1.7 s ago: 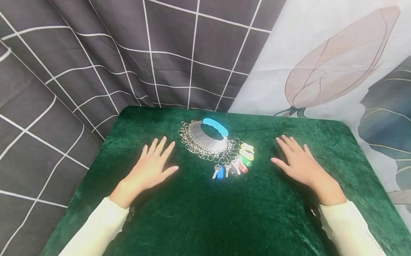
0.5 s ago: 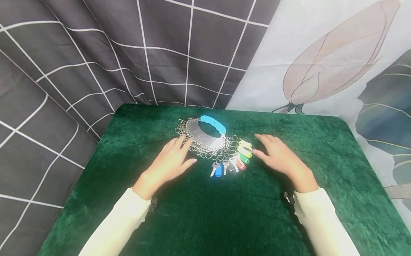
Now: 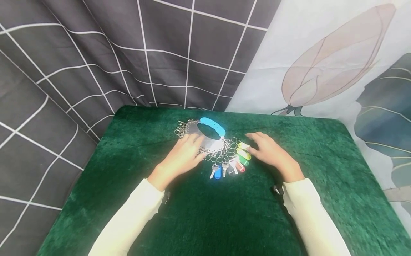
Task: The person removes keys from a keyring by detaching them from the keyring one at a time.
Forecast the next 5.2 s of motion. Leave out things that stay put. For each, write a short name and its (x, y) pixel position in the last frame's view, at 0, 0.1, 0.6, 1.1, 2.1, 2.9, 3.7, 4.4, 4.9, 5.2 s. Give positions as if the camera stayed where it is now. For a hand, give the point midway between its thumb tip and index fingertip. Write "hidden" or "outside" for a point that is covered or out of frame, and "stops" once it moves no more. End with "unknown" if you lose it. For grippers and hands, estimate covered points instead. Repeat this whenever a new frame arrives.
left hand: (207, 145) (208, 144) (219, 139) (229, 137) (235, 140) (234, 139) (233, 139) (232, 138) (232, 138) (232, 142)
right hand: (250, 141) (248, 141) (244, 143) (242, 144) (242, 143) (239, 141) stops

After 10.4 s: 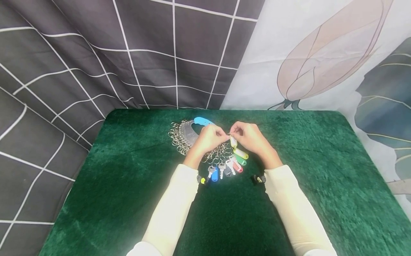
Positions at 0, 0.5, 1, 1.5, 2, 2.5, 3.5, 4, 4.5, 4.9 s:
yellow key tag: (233, 142) (233, 142) (231, 142) (231, 142) (231, 142) (231, 143) (234, 141) (238, 135) (243, 126) (247, 122)
right hand: (235, 133) (234, 133) (233, 134) (233, 133) (233, 133) (233, 133) (237, 131) (243, 126) (249, 119) (252, 116)

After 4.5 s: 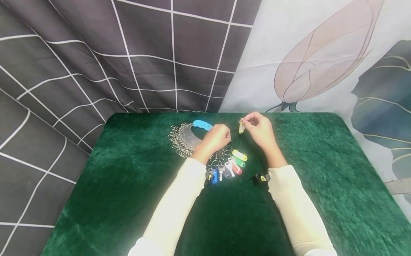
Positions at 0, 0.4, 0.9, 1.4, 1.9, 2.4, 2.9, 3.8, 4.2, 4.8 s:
yellow key tag: (241, 128) (245, 124) (254, 122) (270, 120) (285, 121) (293, 123) (278, 123) stops
left hand: (231, 140) (232, 143) (217, 145) (205, 149) (198, 151) (194, 155) (194, 155) (200, 150) (209, 146) (216, 147)
right hand: (247, 121) (250, 118) (262, 115) (280, 113) (296, 113) (300, 116) (283, 120) (269, 119) (252, 132) (236, 149)

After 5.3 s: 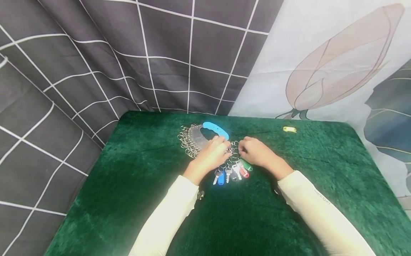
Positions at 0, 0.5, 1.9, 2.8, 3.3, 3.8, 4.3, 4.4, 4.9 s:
yellow key tag: (246, 158) (247, 158) (241, 151) stops
right hand: (243, 153) (245, 150) (241, 143) stops

